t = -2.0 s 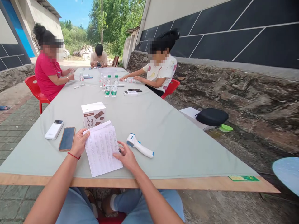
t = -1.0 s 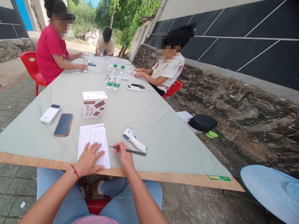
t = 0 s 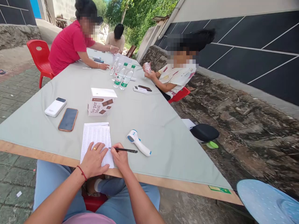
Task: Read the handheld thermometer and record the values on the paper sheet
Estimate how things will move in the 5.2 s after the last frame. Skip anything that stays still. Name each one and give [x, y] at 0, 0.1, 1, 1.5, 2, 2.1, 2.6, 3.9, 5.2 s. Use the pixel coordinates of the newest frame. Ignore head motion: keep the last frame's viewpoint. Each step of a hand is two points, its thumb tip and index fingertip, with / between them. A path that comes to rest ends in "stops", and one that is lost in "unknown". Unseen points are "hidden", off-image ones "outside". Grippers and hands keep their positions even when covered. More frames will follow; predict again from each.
black pen: [123, 149] [123, 149] [123, 150] [125, 149] [124, 149] [124, 149] [126, 149] [95, 145] [96, 148]
white and brown Super Meal box: [101, 102] [101, 102] [101, 102] [101, 102] [101, 102] [101, 102] [101, 102] [99, 97] [102, 117]
white and blue handheld thermometer: [138, 142] [138, 142] [138, 142] [138, 142] [138, 142] [138, 142] [138, 142] [138, 142] [109, 137]
left hand: [109, 165]/[109, 150] [109, 165]/[109, 151] [108, 165]/[109, 150] [109, 165]/[109, 150] [109, 165]/[109, 150] [108, 165]/[109, 150] [109, 165]/[109, 150] [97, 104]/[90, 95] [96, 123]/[93, 118]
right hand: [113, 148]/[112, 150] [113, 148]/[112, 150] [113, 148]/[113, 150] [114, 148]/[114, 150] [114, 148]/[114, 150] [114, 148]/[114, 150] [115, 147]/[114, 150] [105, 144]/[103, 141] [105, 138]/[103, 143]

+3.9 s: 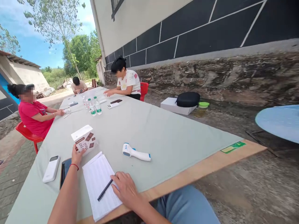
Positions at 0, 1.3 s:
black pen: [106, 189] [104, 195]
white and brown Super Meal box: [85, 141] [96, 156]
white and blue handheld thermometer: [135, 153] [108, 173]
left hand: [87, 148]/[79, 142] [93, 166]/[91, 161]
right hand: [115, 182]/[111, 180] [106, 178]/[108, 184]

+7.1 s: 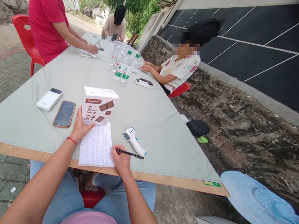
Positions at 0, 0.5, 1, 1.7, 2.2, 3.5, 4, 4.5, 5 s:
black pen: [128, 153] [126, 159] [104, 127] stops
white and brown Super Meal box: hidden [99, 107] [98, 109] [98, 112] [103, 116] [105, 118] stops
white and blue handheld thermometer: [134, 142] [134, 142] [134, 139] [119, 116] [120, 122] [119, 125] stops
right hand: [114, 149]/[112, 150] [117, 147]/[115, 147] [121, 137]/[120, 130] [116, 123]/[111, 125] [116, 123]/[109, 130] [108, 126]/[107, 127] stops

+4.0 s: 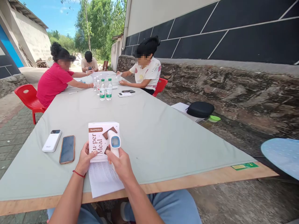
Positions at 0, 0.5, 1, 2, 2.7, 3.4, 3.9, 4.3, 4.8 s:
black pen: [105, 152] [105, 152] [105, 152] [105, 152] [105, 152] [105, 151] [129, 148] [137, 168] [134, 169]
white and brown Super Meal box: [104, 142] [104, 142] [104, 142] [104, 141] [88, 134] [89, 132] [94, 130] stops
white and blue handheld thermometer: [115, 146] [115, 146] [115, 146] [116, 147] [135, 142] [145, 150] stops
left hand: [97, 151]/[93, 141] [97, 151]/[93, 141] [97, 152]/[93, 141] [96, 151]/[93, 140] [87, 144]/[81, 136] [90, 143]/[82, 134] [92, 144]/[81, 135] [107, 157]/[83, 137] [105, 157]/[83, 137]
right hand: [107, 150]/[107, 150] [107, 149]/[107, 150] [107, 150]/[107, 150] [108, 153]/[107, 151] [136, 150]/[136, 142] [117, 151]/[114, 149] [130, 158]/[131, 159] [125, 169]/[125, 169] [124, 170]/[124, 172]

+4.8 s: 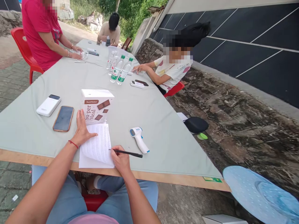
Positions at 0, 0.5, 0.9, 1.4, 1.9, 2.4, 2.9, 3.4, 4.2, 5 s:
black pen: [126, 152] [126, 153] [126, 153] [127, 153] [126, 152] [127, 153] [127, 160] [101, 138] [101, 138] hidden
white and brown Super Meal box: [96, 106] hidden hidden hidden [96, 107] [96, 106] [95, 107] [86, 106] [99, 119] [100, 119]
white and blue handheld thermometer: [139, 139] [139, 139] [139, 139] [139, 139] [139, 139] [139, 139] [139, 139] [139, 139] [121, 127] [112, 124]
right hand: [112, 150]/[111, 151] [113, 151]/[112, 152] [112, 150]/[112, 152] [113, 150]/[112, 152] [113, 150]/[113, 151] [114, 150]/[113, 152] [119, 148]/[116, 146] [114, 139]/[115, 131] [115, 132]/[113, 137] [106, 126]/[104, 131]

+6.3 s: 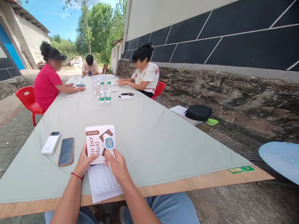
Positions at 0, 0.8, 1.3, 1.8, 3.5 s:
white and brown Super Meal box: [100, 144] [101, 144] [101, 145] [101, 145] [88, 126]
white and blue handheld thermometer: [110, 147] [110, 148] [110, 148] [110, 148] [128, 147]
left hand: [98, 153]/[93, 142] [99, 154]/[93, 142] [99, 154]/[93, 142] [98, 154]/[92, 142] [90, 139]/[75, 132]
right hand: [106, 150]/[107, 157] [105, 150]/[107, 157] [106, 150]/[107, 158] [105, 152]/[107, 157] [126, 155]/[126, 145]

